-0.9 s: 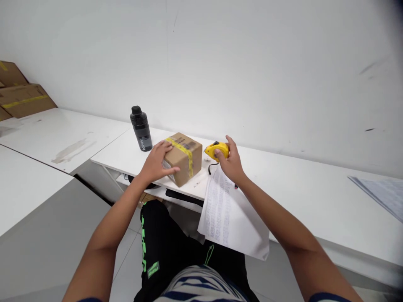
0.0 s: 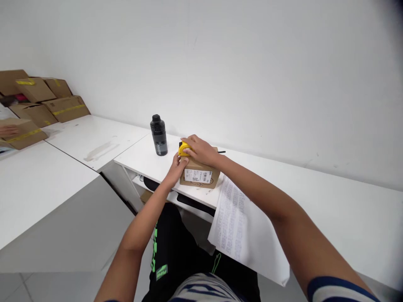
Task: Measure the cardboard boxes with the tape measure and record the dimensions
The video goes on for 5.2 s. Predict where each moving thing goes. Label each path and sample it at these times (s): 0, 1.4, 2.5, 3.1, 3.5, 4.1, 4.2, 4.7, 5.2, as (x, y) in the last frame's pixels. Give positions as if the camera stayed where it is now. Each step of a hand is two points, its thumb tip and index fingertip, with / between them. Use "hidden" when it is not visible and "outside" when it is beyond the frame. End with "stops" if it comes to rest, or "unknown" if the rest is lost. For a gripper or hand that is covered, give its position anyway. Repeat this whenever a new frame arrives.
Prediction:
small cardboard box with yellow tape and white label: hidden (202, 167) (200, 156) stops
yellow tape measure: (184, 149) (232, 155) (242, 159) (241, 174) (241, 172) (240, 175) stops
red and black pen: (256, 192) (256, 192) (256, 192) (249, 185) (277, 195) (269, 189) stops
right hand: (186, 149)/(180, 140) (231, 156)/(225, 148) (238, 162)/(241, 146) (258, 178)/(249, 174) (255, 182)/(256, 186) (247, 183)/(260, 195) stops

